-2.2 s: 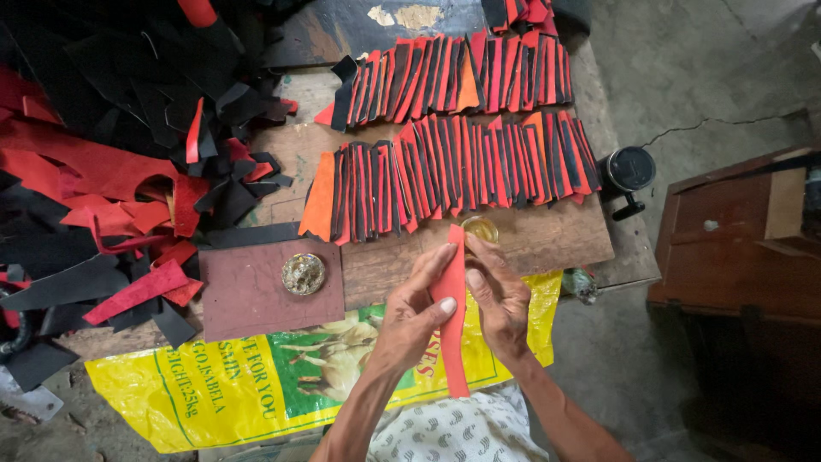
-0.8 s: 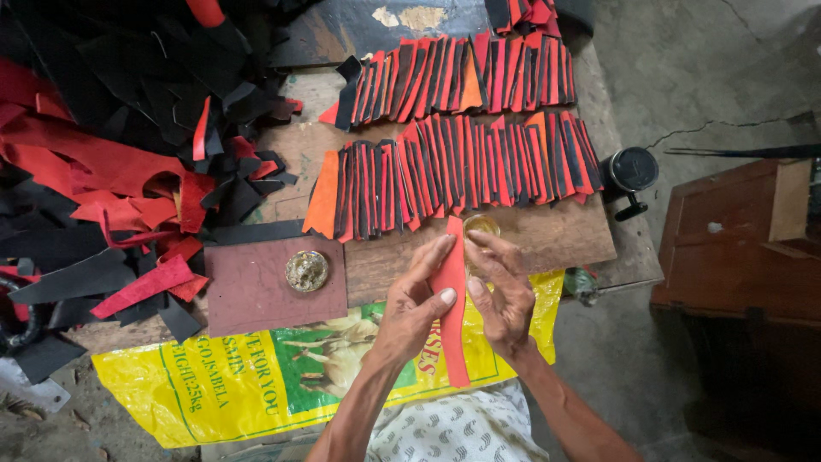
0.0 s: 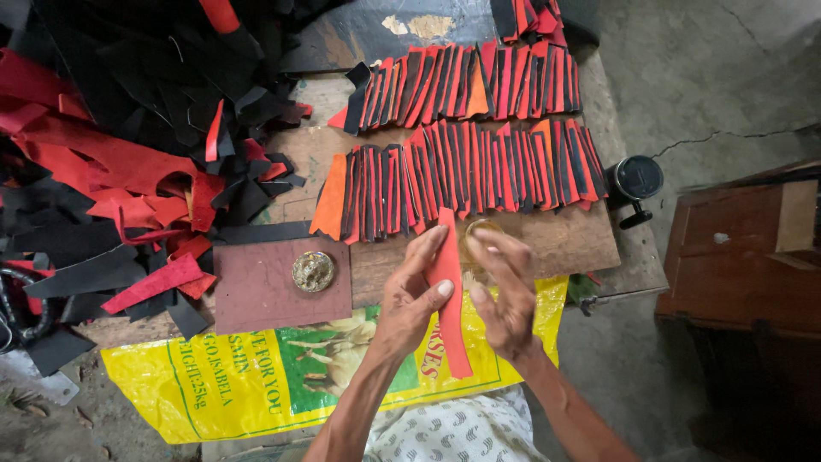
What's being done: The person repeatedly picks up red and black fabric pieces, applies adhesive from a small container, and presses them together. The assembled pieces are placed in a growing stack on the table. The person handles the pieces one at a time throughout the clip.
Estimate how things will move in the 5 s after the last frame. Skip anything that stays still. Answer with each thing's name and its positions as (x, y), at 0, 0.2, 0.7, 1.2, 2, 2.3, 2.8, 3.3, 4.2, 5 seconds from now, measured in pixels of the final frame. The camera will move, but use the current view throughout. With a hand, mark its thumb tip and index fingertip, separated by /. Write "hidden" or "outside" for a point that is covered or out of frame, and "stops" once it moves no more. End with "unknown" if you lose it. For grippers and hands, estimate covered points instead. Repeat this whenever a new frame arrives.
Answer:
long red fabric strip with side point: (449, 291) (450, 290) (434, 275) (428, 267) (404, 264) (408, 267) (407, 263) (438, 250) (432, 247) (400, 238)
left hand: (451, 288)/(443, 232) (453, 287)/(445, 231) (435, 270)/(421, 216) (432, 268)/(409, 209) (410, 265)/(401, 247) (415, 284)/(400, 238) (415, 277)/(405, 239) (451, 294)/(428, 224) (449, 294)/(423, 221) (428, 286)/(389, 209)
right hand: (476, 287)/(472, 250) (469, 286)/(462, 246) (459, 294)/(449, 263) (465, 296)/(449, 267) (508, 271)/(499, 238) (506, 267)/(481, 243) (520, 260)/(499, 242) (485, 291)/(478, 259) (472, 300)/(462, 275) (461, 310)/(449, 288)

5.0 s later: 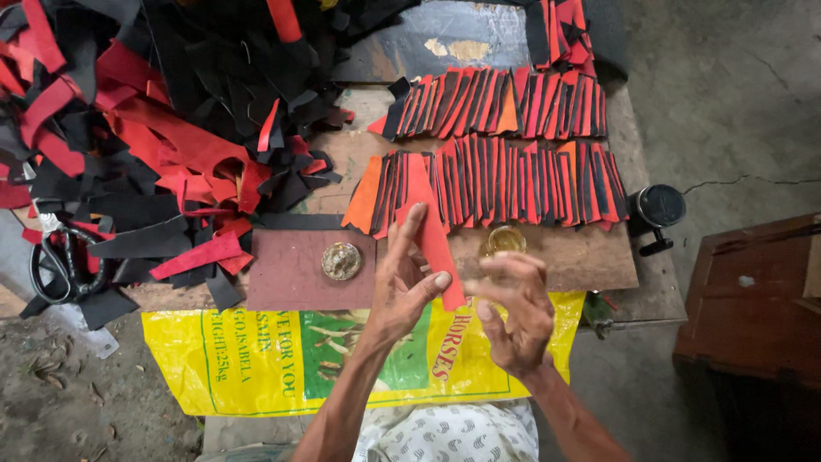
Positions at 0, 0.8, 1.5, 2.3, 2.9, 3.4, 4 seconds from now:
long red fabric strip with side point: (430, 232) (415, 223) (344, 229) (337, 263) (349, 254) (372, 134) (385, 121)
left hand: (452, 278)/(421, 206) (438, 267)/(398, 196) (363, 278)/(325, 203) (323, 275)/(324, 223) (344, 273)/(336, 225) (364, 158)/(365, 125) (376, 141)/(385, 118)
right hand: (482, 301)/(472, 280) (458, 301)/(459, 282) (381, 297)/(370, 251) (376, 307)/(354, 289) (424, 206)/(427, 158) (386, 89)/(388, 36) (401, 82)/(400, 46)

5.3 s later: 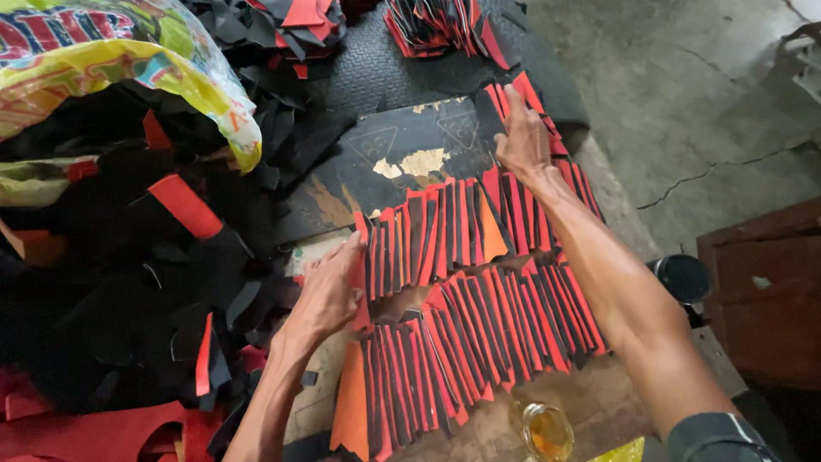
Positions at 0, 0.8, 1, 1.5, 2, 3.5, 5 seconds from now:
long red fabric strip with side point: (359, 269) (356, 299) stops
black fabric strip: (490, 121) (460, 177) (470, 375) outside outside outside outside
small glass jar of amber adhesive: (545, 431) (545, 431) (545, 431) (545, 431) (545, 431) outside (551, 440)
left hand: (354, 295)/(361, 242) (404, 298)/(405, 276) (466, 350)/(461, 319) outside outside outside/(511, 434) (560, 439)/(512, 410)
right hand: (503, 136)/(511, 88) (491, 194)/(512, 135) (495, 367)/(500, 287) outside/(550, 404) outside/(561, 403) outside/(576, 406) (607, 447)/(555, 422)

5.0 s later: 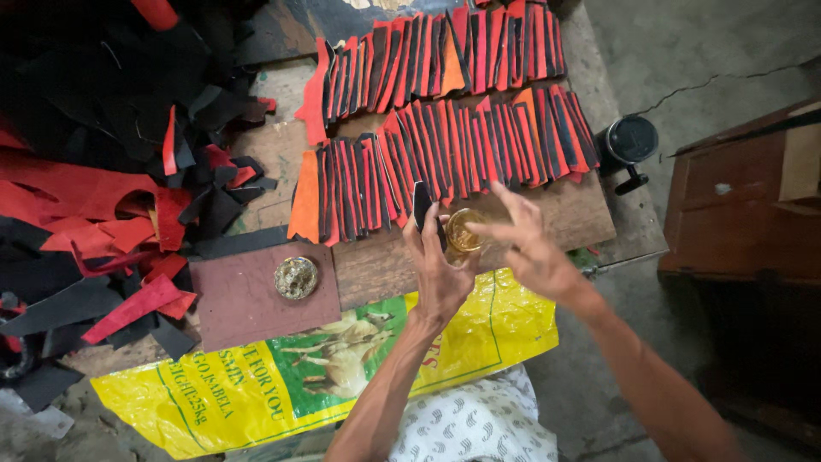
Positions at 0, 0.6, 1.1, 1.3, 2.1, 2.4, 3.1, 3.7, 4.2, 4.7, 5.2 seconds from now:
black fabric strip: (427, 221) (426, 218) (421, 282) (433, 295) (430, 293) (423, 284) (413, 261) (414, 259) (405, 248) (393, 241) (399, 262)
left hand: (476, 247)/(433, 203) (476, 249)/(432, 202) (426, 294)/(430, 255) (435, 303)/(430, 251) (433, 299)/(426, 243) (427, 291)/(417, 234) (418, 274)/(403, 226) (425, 282)/(410, 223) (417, 273)/(393, 213) (410, 270)/(380, 206) (398, 275)/(394, 223)
right hand: (513, 252)/(471, 224) (515, 270)/(498, 275) (496, 260)/(494, 232) (462, 265)/(462, 231) (459, 268)/(446, 244) (455, 279)/(440, 260) (455, 283)/(440, 257) (448, 282)/(436, 246) (450, 290)/(433, 264) (454, 299)/(440, 271) (462, 288)/(443, 263)

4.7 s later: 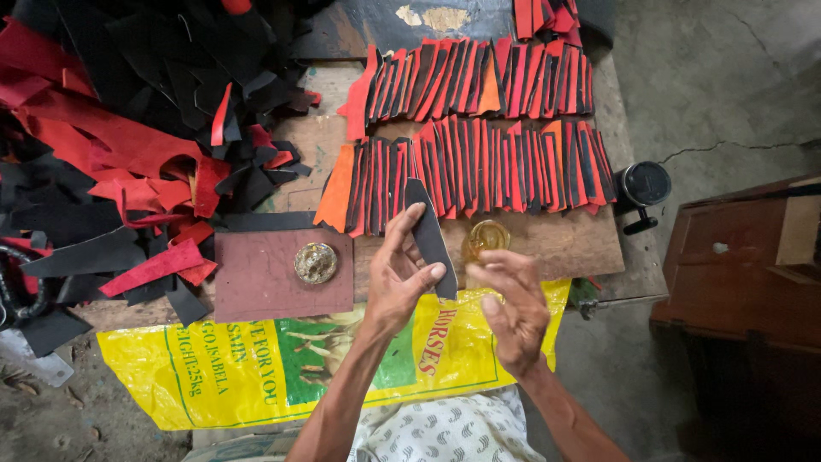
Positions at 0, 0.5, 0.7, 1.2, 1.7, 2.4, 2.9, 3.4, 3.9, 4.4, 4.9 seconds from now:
black fabric strip: (431, 239) (432, 260) (443, 271) (348, 120) (356, 109) stops
red fabric strip with tapered end: (523, 17) (523, 17) (523, 17) (523, 17) (523, 17) (523, 17) (524, 3) (513, 11) (442, 236) (459, 286) (452, 292)
left hand: (444, 268)/(420, 207) (431, 271)/(430, 224) (437, 286)/(443, 242) (347, 139)/(340, 106) (348, 121)/(349, 100) (350, 117)/(353, 89) (338, 174)/(335, 147) (358, 159)/(351, 130) (451, 249)/(430, 200) (459, 279)/(458, 233) (457, 286)/(451, 228)
right hand: (485, 297)/(474, 270) (494, 287)/(479, 261) (486, 260)/(478, 216) (554, 259)/(557, 223) (519, 233)/(527, 198) (554, 28)/outside (526, 41)/outside (522, 27)/outside (509, 227)/(505, 177) (494, 262)/(489, 215) (475, 256)/(465, 219)

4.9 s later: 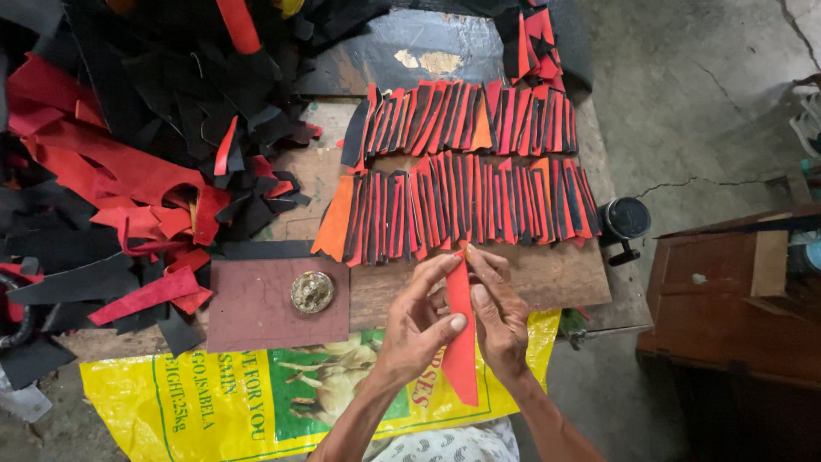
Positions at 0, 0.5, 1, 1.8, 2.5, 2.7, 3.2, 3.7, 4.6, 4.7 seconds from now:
red fabric strip with tapered end: (459, 326) (456, 326) (448, 320) (425, 323) (469, 257) (470, 257) (464, 325) (460, 314) (441, 291) (446, 291)
left hand: (464, 320)/(457, 261) (463, 317)/(456, 260) (451, 308)/(440, 251) (425, 316)/(407, 263) (489, 299)/(468, 250) (493, 300)/(470, 252) (458, 325)/(453, 283) (462, 331)/(451, 275) (454, 315)/(427, 252) (457, 317)/(428, 253)
right hand: (481, 289)/(470, 253) (479, 297)/(468, 259) (495, 319)/(475, 312) (492, 313)/(484, 286) (521, 323)/(501, 297) (554, 328)/(531, 326) (483, 338)/(484, 301) (481, 335)/(472, 302) (479, 353)/(471, 322) (474, 354)/(470, 319)

